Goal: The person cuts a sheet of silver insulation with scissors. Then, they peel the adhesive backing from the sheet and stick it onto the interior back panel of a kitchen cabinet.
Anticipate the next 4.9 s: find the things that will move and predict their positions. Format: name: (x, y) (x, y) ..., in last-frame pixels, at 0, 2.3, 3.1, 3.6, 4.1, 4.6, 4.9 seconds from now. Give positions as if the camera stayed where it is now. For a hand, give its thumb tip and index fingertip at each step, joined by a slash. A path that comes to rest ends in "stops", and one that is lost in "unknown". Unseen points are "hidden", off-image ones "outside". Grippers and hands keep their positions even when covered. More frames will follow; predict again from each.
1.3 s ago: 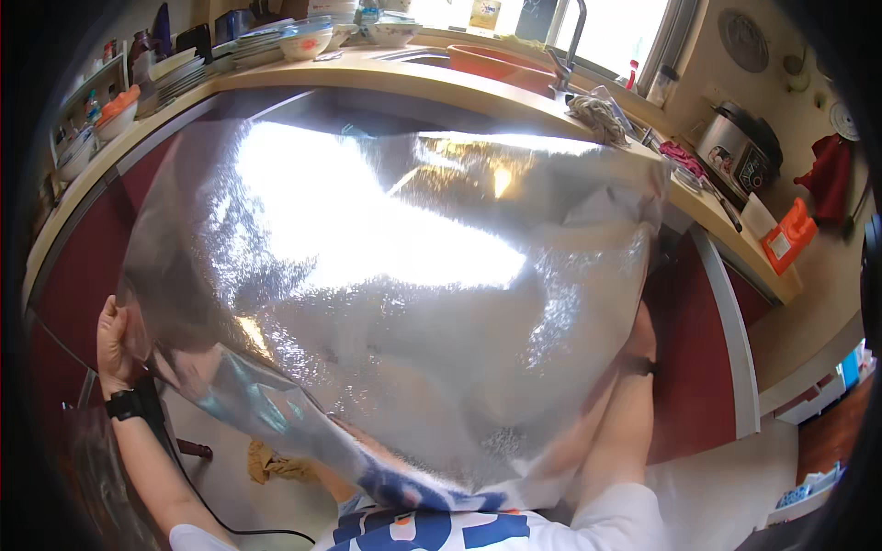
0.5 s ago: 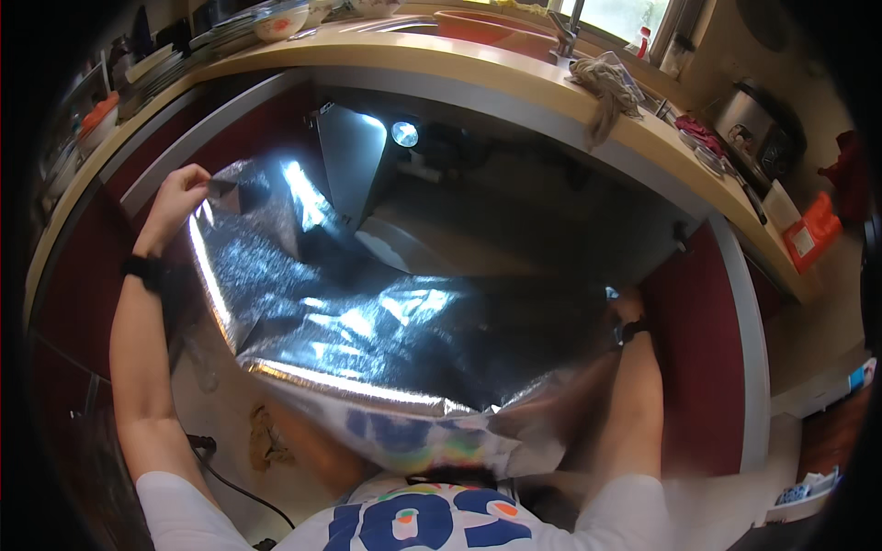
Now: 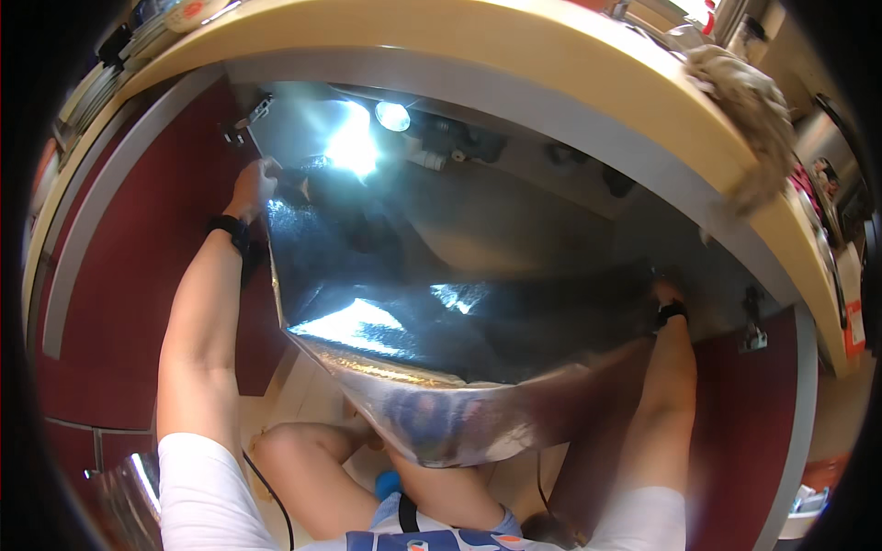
silver foil sheet with white backing: (448, 324) (485, 300) (486, 277) (482, 270) (489, 264) (459, 270) (456, 274)
left hand: (271, 174)/(276, 168) (358, 346)/(377, 350) (353, 292)/(350, 288) (360, 305)/(360, 302) (369, 303)/(365, 300) (339, 308)/(335, 309) (337, 311)/(324, 307)
right hand: (660, 276)/(663, 270) (575, 395)/(570, 395) (569, 380)/(563, 387) (542, 370)/(536, 380) (555, 387)/(558, 393) (553, 395)/(554, 397) (536, 415)/(534, 421)

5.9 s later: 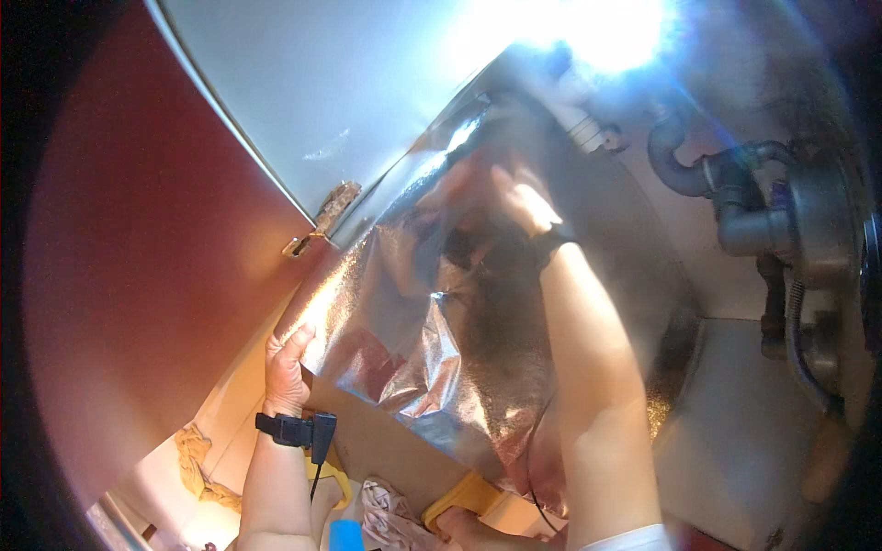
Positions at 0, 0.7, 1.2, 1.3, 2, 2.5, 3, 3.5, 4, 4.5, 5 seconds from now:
silver foil sheet with white backing: (496, 296) (485, 288) (493, 280) (497, 279) (495, 283) (521, 292) (512, 295) (514, 283) (544, 323) (542, 312) (543, 308)
left hand: (307, 324)/(309, 305) (330, 366)/(331, 365) (321, 418)/(316, 398) (324, 417)/(318, 394) (303, 382)/(312, 391) (329, 358)/(335, 359) (369, 393)/(369, 355) (362, 398)/(361, 375) (292, 341)/(308, 332) (305, 333)/(294, 303) (334, 334)/(346, 300)
right hand: (495, 169)/(516, 146) (496, 117)/(515, 95) (514, 125)/(533, 112) (527, 127)/(546, 117) (574, 163)/(581, 156) (586, 181)/(594, 162) (464, 155)/(483, 134) (525, 120)/(526, 107) (494, 153)/(506, 126) (495, 129)/(477, 115) (497, 128)/(481, 114)

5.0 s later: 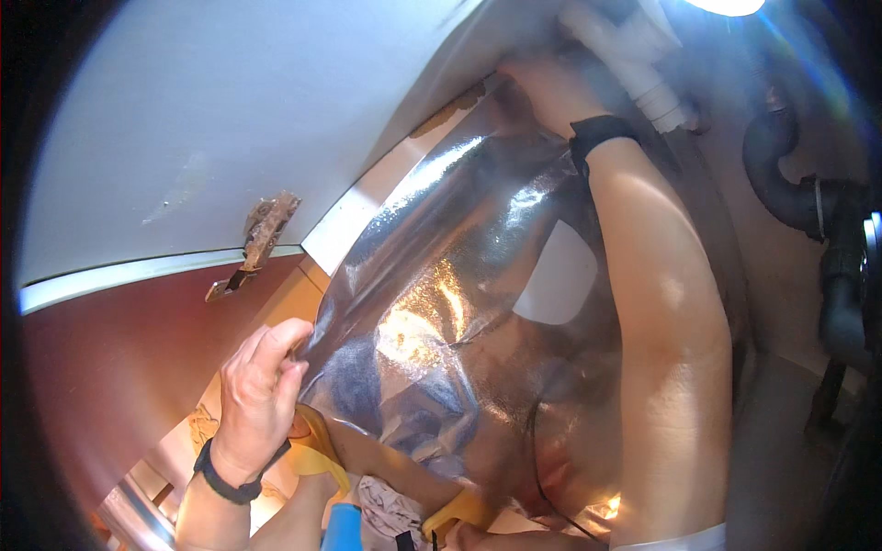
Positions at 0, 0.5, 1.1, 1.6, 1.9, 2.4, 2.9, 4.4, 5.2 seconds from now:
silver foil sheet with white backing: (565, 337) (550, 345) (540, 321) (529, 325) (600, 284) (609, 395) (581, 369) (600, 402) (615, 396)
left hand: (294, 359)/(299, 324) (291, 339)/(283, 307) (303, 295)/(314, 255) (399, 273)/(402, 218) (391, 225)/(390, 186) (432, 215)/(445, 176) (597, 461)/(624, 447) (647, 468)/(665, 453) (659, 434)/(684, 426)
right hand: (523, 79)/(502, 61) (535, 61)/(538, 46) (517, 58)/(547, 38) (459, 161)/(464, 101) (458, 221)/(451, 187) (644, 491)/(670, 482) (639, 474)/(647, 463) (620, 534)/(647, 527) (684, 497)/(676, 484)

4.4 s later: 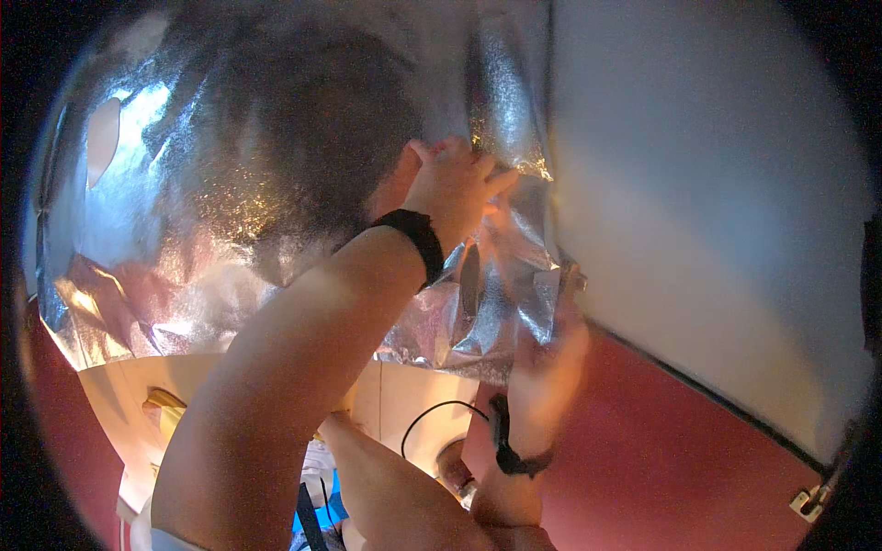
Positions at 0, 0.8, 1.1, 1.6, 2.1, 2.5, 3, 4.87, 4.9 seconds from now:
silver foil sheet with white backing: (276, 172) (271, 152) (265, 138) (275, 130) (277, 116) (291, 125) (282, 134) (202, 194) (199, 196)
left hand: (488, 208)/(502, 172) (451, 150)/(483, 117) (474, 156)/(488, 127) (460, 143)/(481, 108) (469, 139)/(492, 108) (475, 157)/(492, 129) (489, 192)/(505, 158) (120, 290)/(103, 256) (114, 291)/(97, 257)
right hand: (520, 327)/(556, 294) (578, 211)/(548, 200) (472, 299)/(480, 293) (547, 160)/(543, 160) (554, 131)/(529, 130) (582, 122)/(594, 115) (477, 239)/(508, 205) (357, 257)/(376, 210) (367, 260)/(388, 214)

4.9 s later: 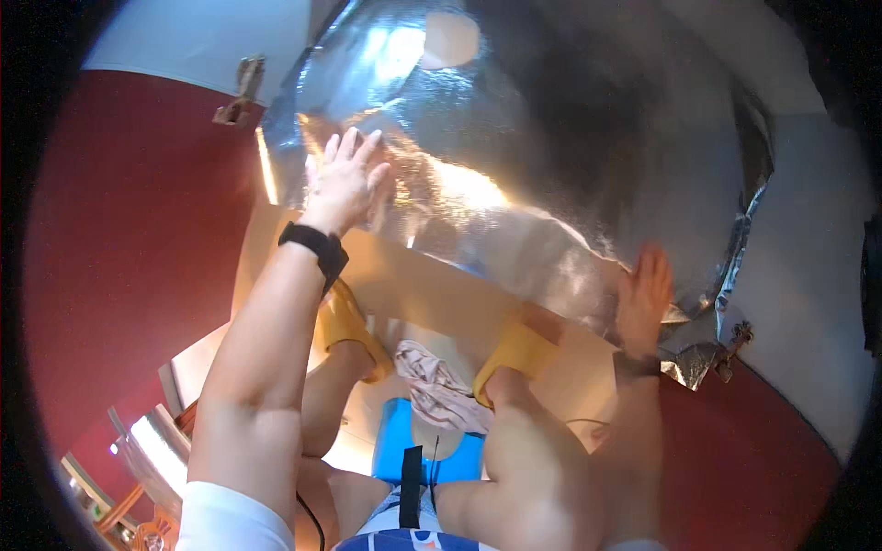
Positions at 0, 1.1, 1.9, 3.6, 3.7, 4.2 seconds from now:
silver foil sheet with white backing: (535, 149) (538, 105) (513, 181) (499, 173) (526, 180) (610, 496)
left hand: (386, 165)/(379, 127) (354, 207)/(389, 187) (323, 297)/(339, 297) (330, 91)/(341, 71) (324, 115)/(337, 89) (307, 458)/(309, 477)
right hand: (620, 267)/(647, 242) (528, 312)/(521, 273) (547, 373)/(548, 372) (562, 178)/(558, 149) (590, 170)/(596, 143) (437, 425)/(388, 410)

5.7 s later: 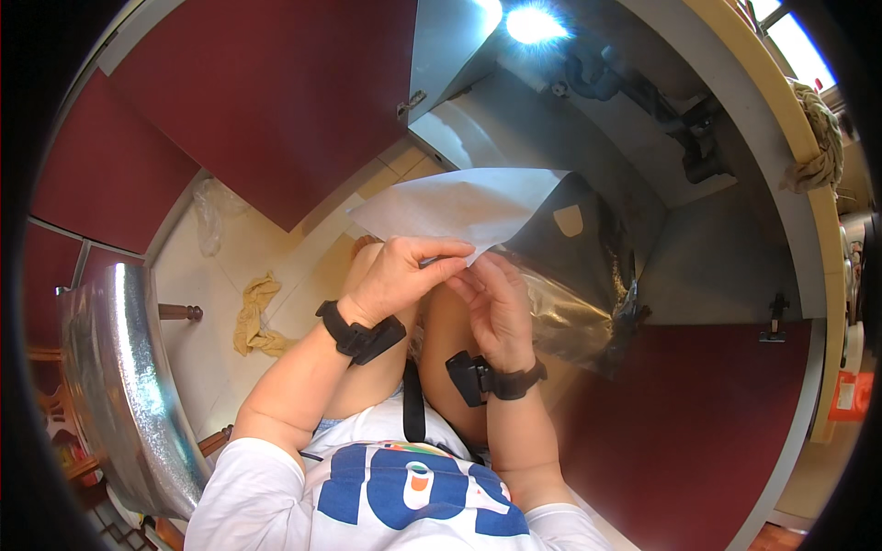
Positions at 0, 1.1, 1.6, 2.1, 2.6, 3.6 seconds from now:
left hand: (458, 259)/(470, 247) (449, 253)/(453, 251) (447, 257)/(450, 257) (443, 255)/(446, 258) (448, 247)/(450, 250) (454, 248)/(455, 248)
right hand: (484, 256)/(473, 249) (467, 256)/(459, 253) (458, 258)/(456, 260) (454, 261)/(455, 263) (456, 259)/(456, 256) (463, 254)/(467, 252)

